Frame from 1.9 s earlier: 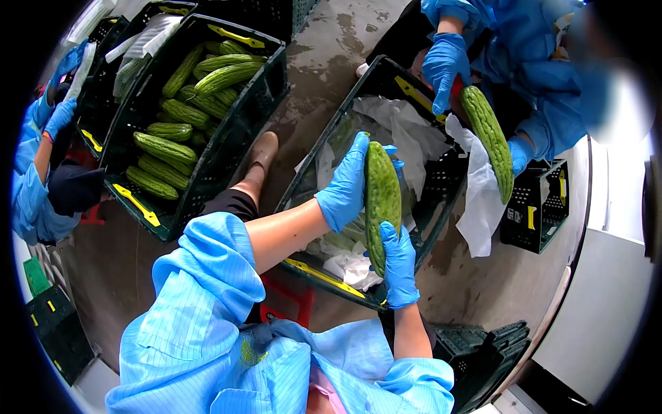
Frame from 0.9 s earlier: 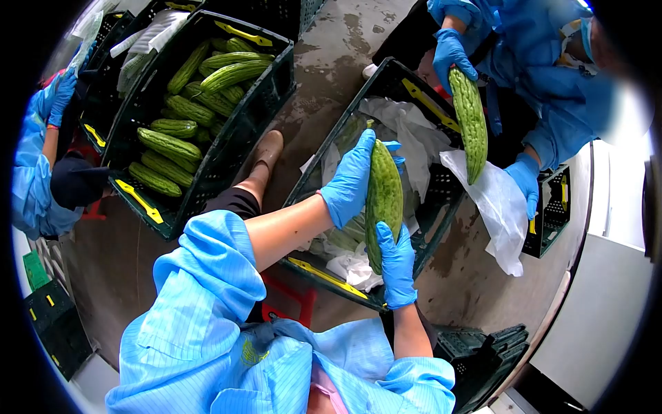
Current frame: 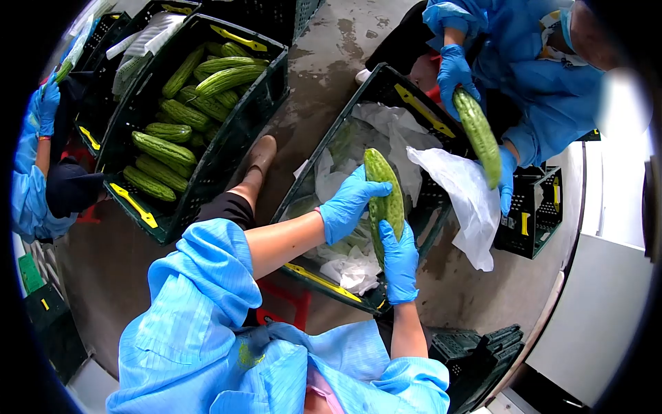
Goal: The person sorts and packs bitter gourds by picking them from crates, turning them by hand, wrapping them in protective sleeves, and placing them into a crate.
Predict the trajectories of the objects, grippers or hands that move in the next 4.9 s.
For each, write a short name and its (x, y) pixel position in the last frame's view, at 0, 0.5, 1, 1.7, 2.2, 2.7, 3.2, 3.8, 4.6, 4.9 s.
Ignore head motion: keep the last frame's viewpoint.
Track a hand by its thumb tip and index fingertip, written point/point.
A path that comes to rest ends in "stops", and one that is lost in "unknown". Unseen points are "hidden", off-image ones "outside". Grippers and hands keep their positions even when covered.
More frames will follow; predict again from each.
green bitter gourd: (386, 205) (391, 206) (402, 215) (378, 205) (390, 194) (383, 197) (370, 184) (392, 189) (397, 195) (394, 195)
left hand: (391, 186)/(390, 171) (402, 190)/(399, 173) (410, 171)/(414, 174) (385, 152)/(393, 161) (369, 141)/(386, 147) (372, 140)/(391, 158) (368, 135)/(371, 145) (371, 137)/(388, 154) (394, 173)/(395, 166) (386, 153)/(388, 161)
right hand: (384, 224)/(395, 215) (387, 225)/(398, 218) (424, 228)/(385, 225) (407, 215)/(366, 219) (417, 215)/(374, 218) (411, 219)/(360, 234) (400, 216)/(372, 216) (417, 223)/(379, 218) (413, 233)/(381, 237) (412, 233)/(380, 238)

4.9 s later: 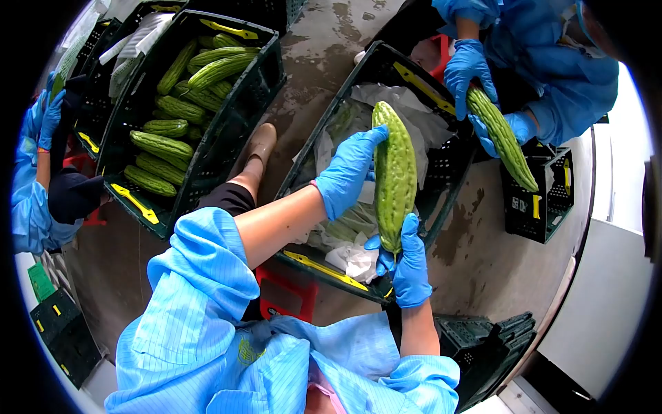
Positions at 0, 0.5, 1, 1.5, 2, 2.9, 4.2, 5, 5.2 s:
green bitter gourd: (394, 176) (398, 178) (392, 176) (397, 179) (394, 177) (377, 180) (375, 181) stops
left hand: (383, 131)/(387, 140) (388, 137)/(394, 146) (388, 134)/(389, 142) (368, 120)/(388, 145) (373, 125)/(387, 142) (381, 144)/(390, 159) (363, 130)/(392, 153) (365, 129)/(398, 153) (365, 132)/(398, 156)
right hand: (415, 217)/(381, 223) (420, 215)/(383, 217) (409, 218)/(376, 217) (425, 215)/(376, 208) (420, 213)/(374, 208) (376, 220)/(380, 214) (407, 206)/(392, 198) (321, 259)/(323, 250) (321, 261)/(322, 252)

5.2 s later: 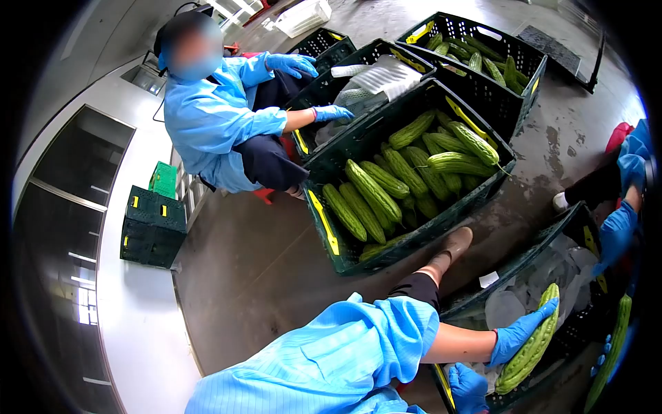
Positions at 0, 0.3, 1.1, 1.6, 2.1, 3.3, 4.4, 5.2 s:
green bitter gourd: (533, 342) (533, 342) (535, 342) (536, 344) (539, 339) (538, 324) (541, 337) (528, 246)
left hand: (553, 301)/(557, 324) (554, 303)/(556, 324) (556, 299)/(559, 324) (557, 304)/(561, 325) (558, 301)/(567, 328) (551, 284)/(549, 307) (560, 297)/(557, 317) (542, 208)/(548, 217)
right hand: (453, 372)/(457, 366) (432, 379)/(439, 372) (430, 376)/(436, 376) (437, 374)/(441, 376) (441, 373)/(446, 365) (445, 368)/(447, 359) (461, 372)/(464, 373) (447, 370)/(460, 360)

